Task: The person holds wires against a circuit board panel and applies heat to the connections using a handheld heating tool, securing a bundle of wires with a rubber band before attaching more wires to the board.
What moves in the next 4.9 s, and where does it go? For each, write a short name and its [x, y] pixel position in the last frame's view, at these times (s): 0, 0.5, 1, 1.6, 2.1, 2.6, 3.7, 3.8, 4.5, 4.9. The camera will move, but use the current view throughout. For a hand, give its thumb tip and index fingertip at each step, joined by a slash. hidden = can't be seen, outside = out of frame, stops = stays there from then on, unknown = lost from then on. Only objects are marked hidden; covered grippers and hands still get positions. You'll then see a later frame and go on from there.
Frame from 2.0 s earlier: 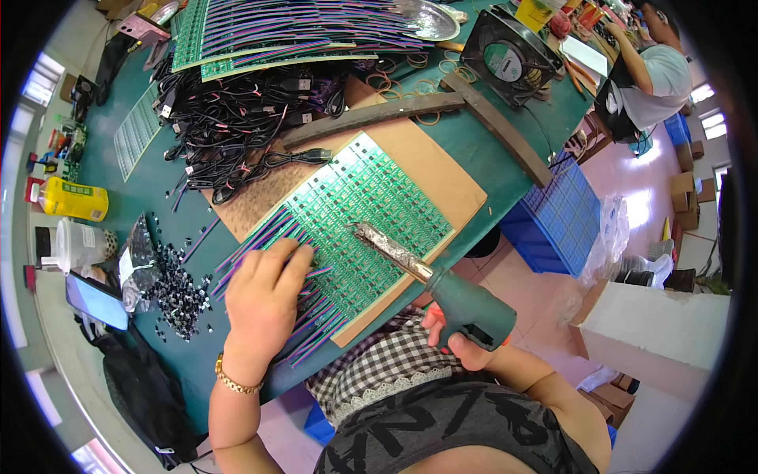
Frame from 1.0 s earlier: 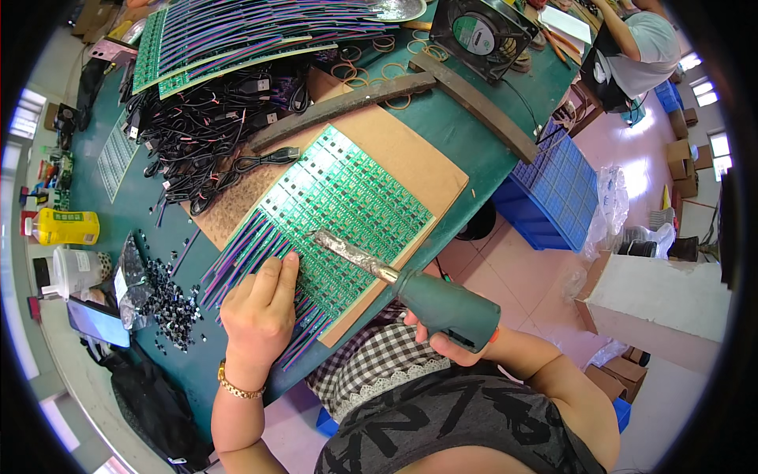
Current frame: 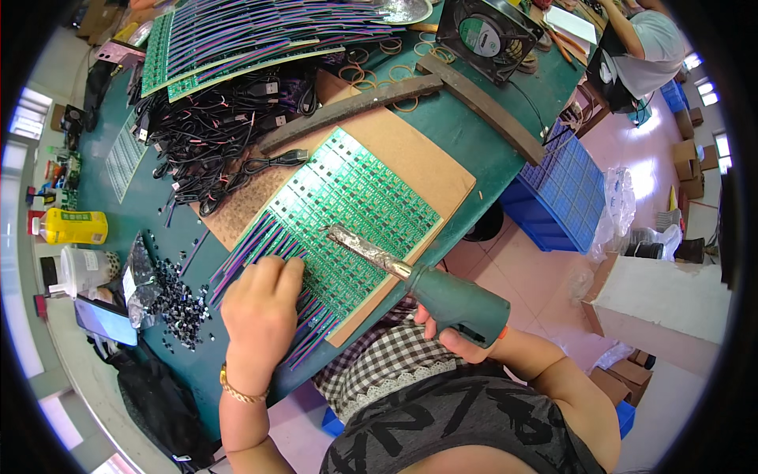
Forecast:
green soldering gun: [443, 295] [444, 295] [432, 307] [432, 308] [437, 308] [435, 312] [496, 294] [475, 264] [476, 281] [467, 290]
purple and blue wire: [298, 256] [279, 276] hidden hidden hidden hidden hidden hidden hidden hidden
right hand: [439, 334]/[422, 311] [437, 338]/[418, 301] [431, 348]/[414, 308] [436, 341]/[415, 316] [436, 341]/[420, 327] [439, 342]/[418, 318] [453, 345]/[439, 311] [479, 320]/[448, 279] [452, 333]/[440, 300] [444, 336]/[436, 312]

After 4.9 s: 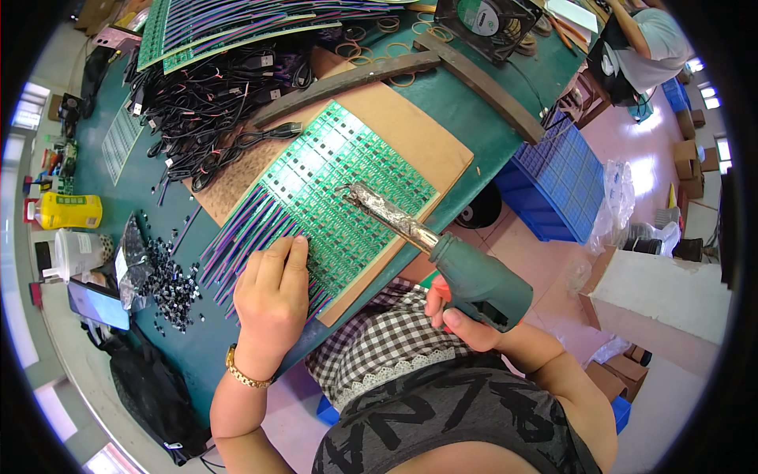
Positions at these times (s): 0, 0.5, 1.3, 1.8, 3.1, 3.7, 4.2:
green soldering gun: [464, 269] [445, 287] [442, 285] [432, 292] [423, 297] stops
right hand: [441, 317]/[432, 292] [433, 325]/[423, 314] [432, 319]/[416, 298] [429, 330]/[420, 305] [423, 334]/[418, 314] [423, 337]/[420, 318] [429, 341]/[424, 326]

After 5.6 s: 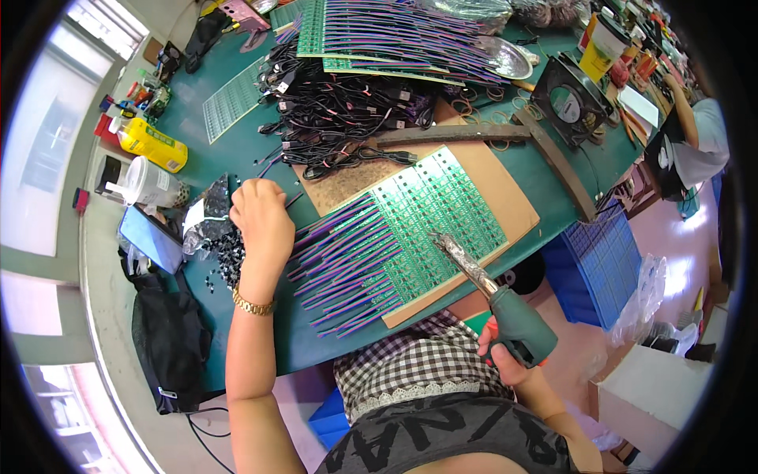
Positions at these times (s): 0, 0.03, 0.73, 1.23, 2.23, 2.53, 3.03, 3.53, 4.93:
green soldering gun: [513, 315] [515, 315] [508, 315] [504, 323] [484, 334] [483, 336] [491, 337] [489, 338] [513, 317]
purple and blue wire: [284, 207] [287, 206] [333, 220] [385, 267] hidden hidden hidden hidden hidden
left hand: [281, 197]/[276, 193] [278, 195]/[273, 192] [332, 219]/[340, 202] [385, 274]/[401, 260] [384, 277]/[395, 259] [381, 277]/[396, 260] [384, 281]/[395, 261] [378, 280]/[395, 263] [265, 169]/[266, 165]
right hand: [490, 350]/[487, 320] [490, 350]/[488, 319] [486, 348]/[488, 314] [486, 346]/[483, 335] [470, 364]/[472, 340] [470, 364]/[470, 340] [472, 371]/[474, 345] [472, 370]/[473, 351] [494, 350]/[490, 334]

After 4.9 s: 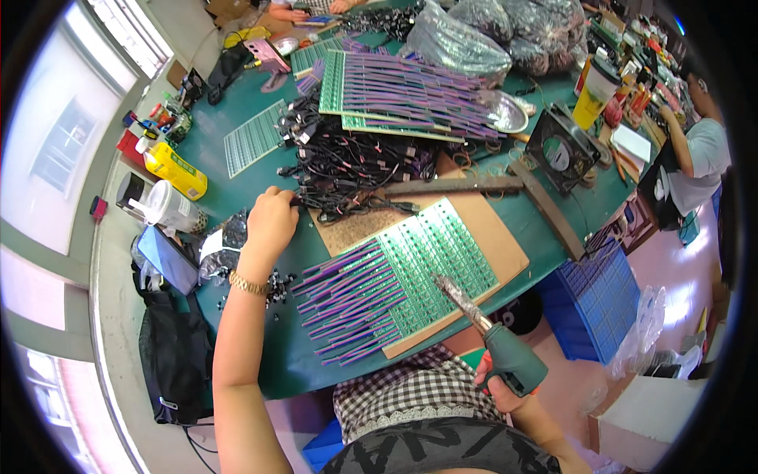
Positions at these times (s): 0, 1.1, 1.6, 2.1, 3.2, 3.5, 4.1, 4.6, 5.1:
green soldering gun: [505, 350] [501, 344] [486, 355] [505, 360] [481, 373] stops
few purple and blue wires: [293, 201] [314, 234] [309, 263] [392, 328] [400, 328] stops
left hand: [288, 205]/[289, 201] [299, 209]/[310, 206] [325, 252]/[333, 236] [388, 310]/[401, 302] stops
right hand: [486, 379]/[483, 365] [480, 375]/[482, 363] [469, 384]/[475, 362] [493, 390]/[481, 359] [460, 408]/[464, 386] [458, 408]/[461, 387] [458, 409]/[462, 389] [463, 403]/[465, 381] [460, 407]/[463, 390]

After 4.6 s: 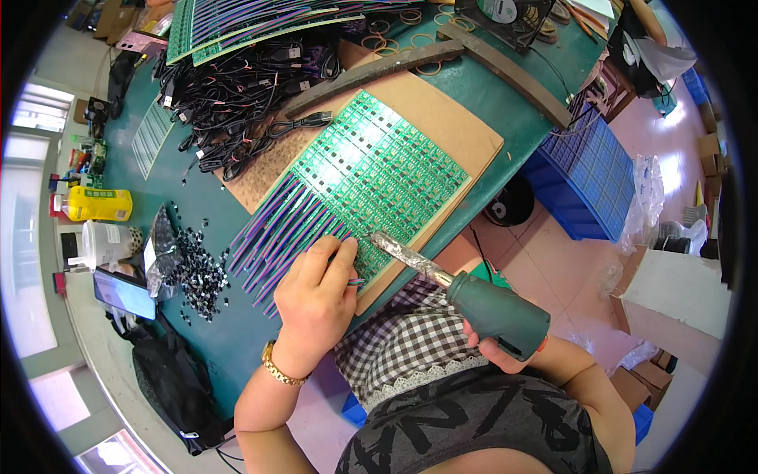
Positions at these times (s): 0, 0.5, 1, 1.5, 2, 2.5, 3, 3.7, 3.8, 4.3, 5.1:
green soldering gun: [483, 303] [478, 307] [484, 300] [489, 291] [483, 293] [484, 301] [489, 306] [471, 312] [469, 312] [484, 312] [479, 316]
few purple and blue wires: [353, 282] [354, 282] [353, 281] [304, 270] [328, 278] [332, 275] hidden hidden hidden hidden hidden
left hand: [342, 266]/[349, 242] [342, 265]/[351, 245] [343, 271]/[350, 242] [307, 267]/[310, 251] [351, 262]/[345, 260] [347, 259]/[347, 253] [342, 270]/[353, 247] [341, 272]/[352, 251] [340, 269]/[352, 250] [343, 270]/[352, 250] [347, 270]/[355, 249]

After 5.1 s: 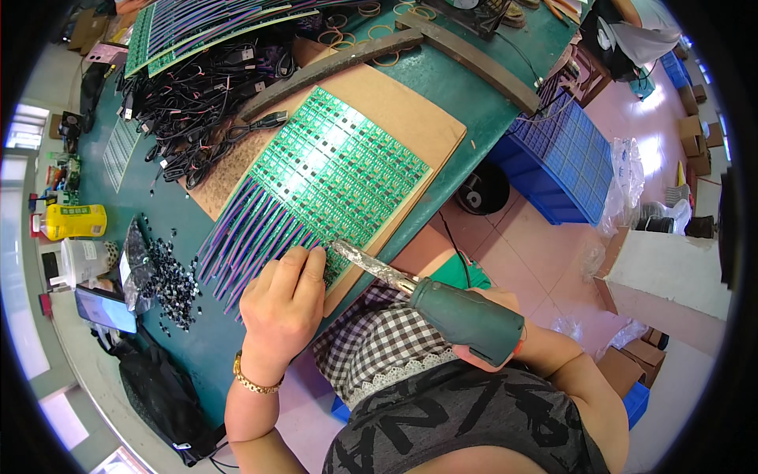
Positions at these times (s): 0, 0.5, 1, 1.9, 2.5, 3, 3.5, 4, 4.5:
green soldering gun: [451, 310] [457, 311] [455, 311] [456, 315] [466, 292] [495, 247] [516, 195] [502, 201] [516, 189]
left hand: [313, 271]/[317, 250] [317, 273]/[318, 250] [316, 276]/[319, 250] [312, 276]/[319, 250] [318, 279]/[319, 251] [315, 288]/[319, 265] [267, 77]/[281, 48] [272, 73]/[271, 72] [118, 118]/[170, 80]
right hand: [449, 347]/[437, 313] [455, 352]/[443, 323] [452, 348]/[439, 315] [454, 347]/[441, 319] [460, 327]/[448, 316] [478, 286]/[468, 267] [501, 236]/[488, 207] [485, 244]/[478, 216] [485, 236]/[478, 200]

